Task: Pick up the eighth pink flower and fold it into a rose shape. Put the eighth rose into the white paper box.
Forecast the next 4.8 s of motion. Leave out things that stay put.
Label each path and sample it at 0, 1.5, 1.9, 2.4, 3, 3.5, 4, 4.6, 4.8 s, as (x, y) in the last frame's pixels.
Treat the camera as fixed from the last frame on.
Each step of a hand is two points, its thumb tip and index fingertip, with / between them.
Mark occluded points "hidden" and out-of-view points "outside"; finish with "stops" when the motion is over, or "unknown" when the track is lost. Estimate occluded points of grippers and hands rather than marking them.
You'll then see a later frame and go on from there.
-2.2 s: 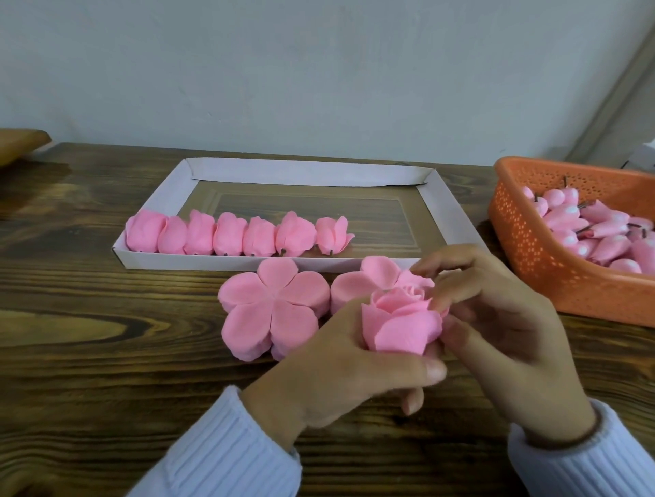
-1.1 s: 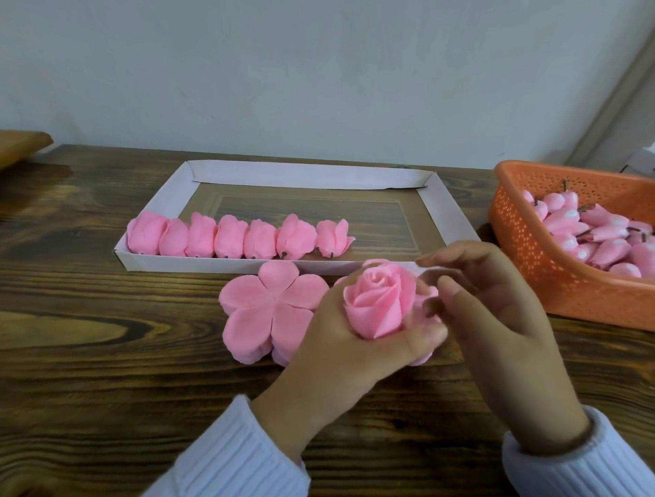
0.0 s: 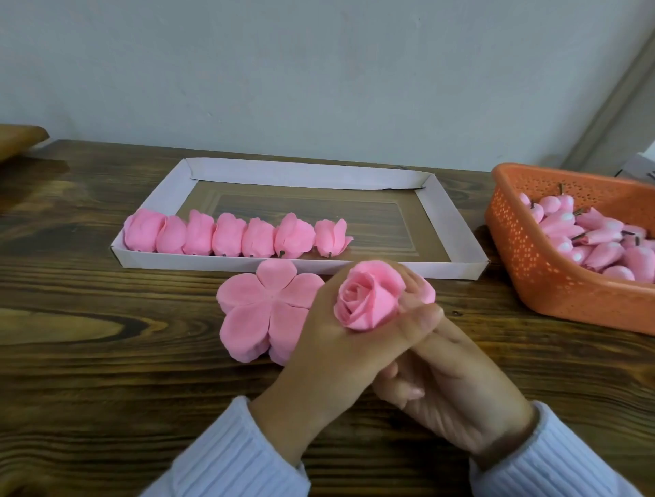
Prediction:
pink foam rose: (369, 296) (354, 315) (350, 313) (342, 311) (387, 188) (352, 244) stops
left hand: (434, 309)/(429, 301) (436, 314)/(425, 342) (430, 304)/(428, 333) (401, 284)/(409, 327) (286, 241)/(296, 217) (287, 244)/(299, 224) (293, 246)/(310, 233) (347, 258)/(355, 261) (361, 272)/(372, 272)
right hand: (388, 318)/(354, 314) (389, 320)/(338, 327) (383, 315)/(342, 345) (357, 331)/(351, 310) (383, 192)/(374, 191) (350, 245)/(361, 251) (367, 222)/(376, 240) (559, 258)/(558, 242) (555, 264)/(554, 262)

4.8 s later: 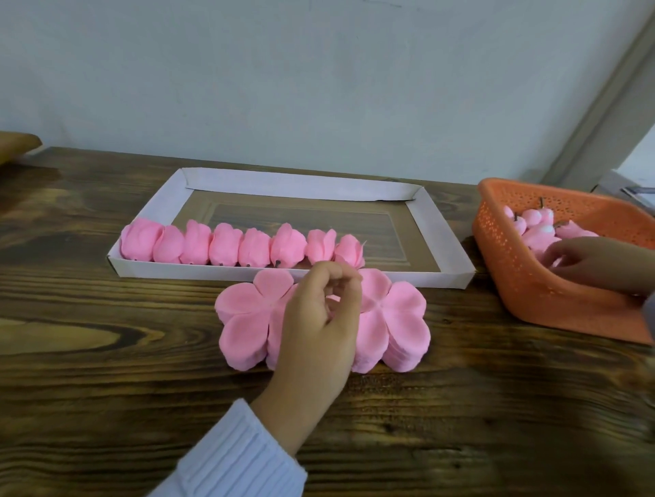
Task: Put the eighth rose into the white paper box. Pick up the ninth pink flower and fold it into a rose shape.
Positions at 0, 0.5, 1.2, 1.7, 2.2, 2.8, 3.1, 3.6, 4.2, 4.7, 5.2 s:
pink flower bud with stem: hidden hidden hidden hidden (431, 257) (445, 261) (454, 259) (443, 269) (409, 290) (411, 286) (379, 319)
pink five-petal foam sheet: (378, 307) (378, 307) (378, 307) (378, 307) (378, 307) (378, 307) (387, 306) (383, 295) (377, 296) (406, 288) (383, 320)
left hand: (357, 281)/(368, 281) (358, 289)/(369, 279) (342, 303)/(343, 280) (341, 302)/(346, 280) (339, 304)/(341, 281) (342, 303)/(348, 297) (357, 289)/(353, 294) (342, 270)/(363, 272) (343, 267)/(354, 272) (399, 289)/(388, 231) (414, 302)/(387, 240)
right hand: (538, 273)/(537, 272) (534, 255)/(535, 252) (523, 257)/(522, 258) (549, 220)/(544, 212) (435, 267)/(419, 259) (441, 266)/(428, 256) (441, 263)/(433, 251) (438, 278)/(430, 259) (394, 299)/(397, 272) (397, 299)/(405, 261) (381, 345)/(355, 295)

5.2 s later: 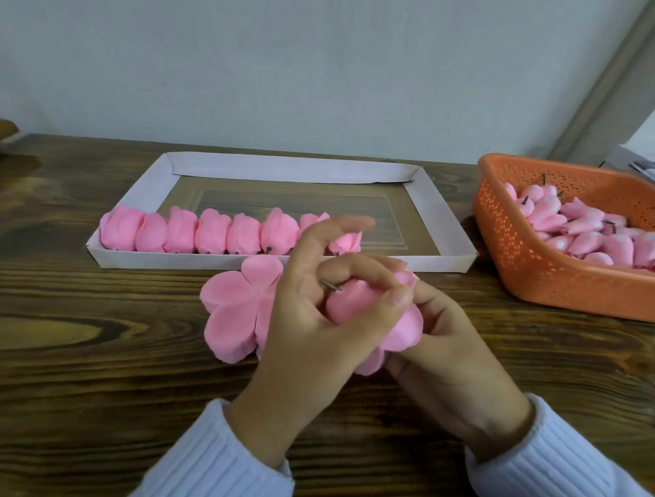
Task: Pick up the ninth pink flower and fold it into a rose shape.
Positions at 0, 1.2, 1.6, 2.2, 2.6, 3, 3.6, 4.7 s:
pink flower bud with stem: (370, 307) (372, 311) (387, 310) (381, 316) (383, 316) (386, 309) (425, 280) (420, 289)
pink five-petal foam sheet: (372, 309) (375, 311) (386, 310) (381, 316) (382, 316) (386, 309) (425, 280) (420, 289)
left hand: (410, 287)/(379, 219) (401, 300)/(388, 223) (423, 322)/(397, 232) (419, 326)/(404, 245) (421, 325)/(418, 262) (422, 284)/(367, 202) (394, 279)/(403, 248) (383, 273)/(391, 280)
right hand: (373, 336)/(345, 282) (403, 286)/(391, 284) (402, 283)/(396, 285) (393, 286)/(384, 279) (404, 284)/(396, 282) (351, 321)/(341, 284) (410, 280)/(392, 250) (398, 289)/(379, 263)

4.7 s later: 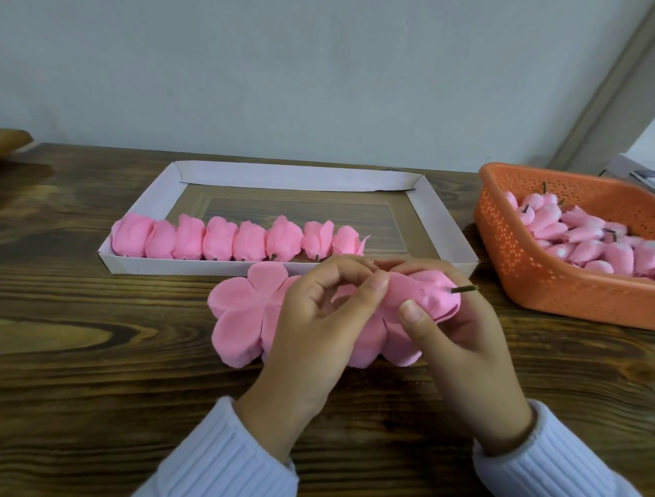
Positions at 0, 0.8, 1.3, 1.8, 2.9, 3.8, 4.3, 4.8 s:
pink flower bud with stem: (422, 296) (422, 296) (399, 315) (390, 322) (399, 325) (463, 290) (448, 296) (447, 298)
pink five-petal foam sheet: (422, 296) (422, 296) (403, 318) (393, 328) (399, 325) hidden hidden hidden
left hand: (386, 281)/(394, 287) (388, 281)/(379, 239) (385, 270)/(417, 273) (388, 279)/(401, 298) (438, 351)/(424, 266) (392, 305)/(367, 210) (264, 264)/(259, 262) (253, 269)/(267, 254)
right hand: (400, 296)/(382, 270) (394, 295)/(384, 285) (362, 329)/(369, 277) (402, 293)/(383, 291) (419, 281)/(410, 293) (411, 295)/(427, 284) (404, 296)/(406, 289) (405, 299)/(404, 286)

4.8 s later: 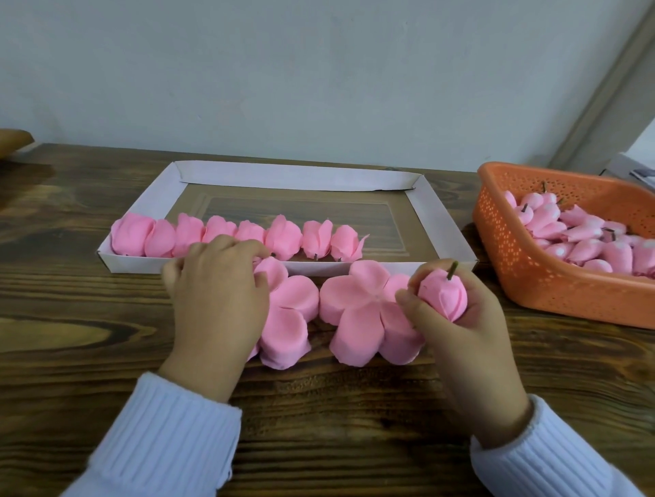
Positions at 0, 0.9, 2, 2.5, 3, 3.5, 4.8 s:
pink flower bud with stem: (443, 295) (442, 296) (441, 297) (440, 296) (439, 297) (439, 296) (403, 322)
pink five-petal foam sheet: (269, 301) (280, 286) (271, 282) (270, 273) (268, 279) (250, 244) (376, 287)
left hand: (252, 267)/(265, 253) (281, 260)/(288, 254) (255, 241)/(260, 232) (245, 270)/(245, 252) (256, 278)/(251, 243) (221, 226)/(226, 218) (378, 282)/(374, 237)
right hand: (402, 297)/(400, 283) (399, 295)/(400, 285) (398, 297)/(400, 286) (397, 298)/(398, 285) (394, 298)/(397, 287) (396, 298)/(397, 284) (358, 326)/(369, 324)

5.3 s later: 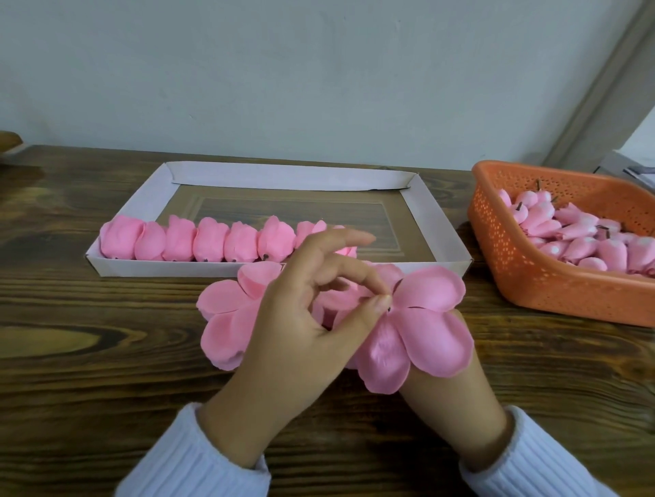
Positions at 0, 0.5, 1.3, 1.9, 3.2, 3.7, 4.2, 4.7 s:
pink flower bud with stem: (390, 312) (384, 299) (355, 313) (350, 305) (379, 334) (384, 328) (380, 328) (381, 277)
pink five-petal foam sheet: (399, 314) (381, 296) (361, 313) (361, 297) (379, 334) (384, 328) (380, 328) (383, 286)
left hand: (388, 293)/(377, 228) (377, 282)/(361, 253) (381, 291)/(378, 264) (377, 299)/(377, 248) (407, 340)/(408, 227) (419, 352)/(410, 255) (409, 341)/(375, 227) (423, 350)/(398, 271)

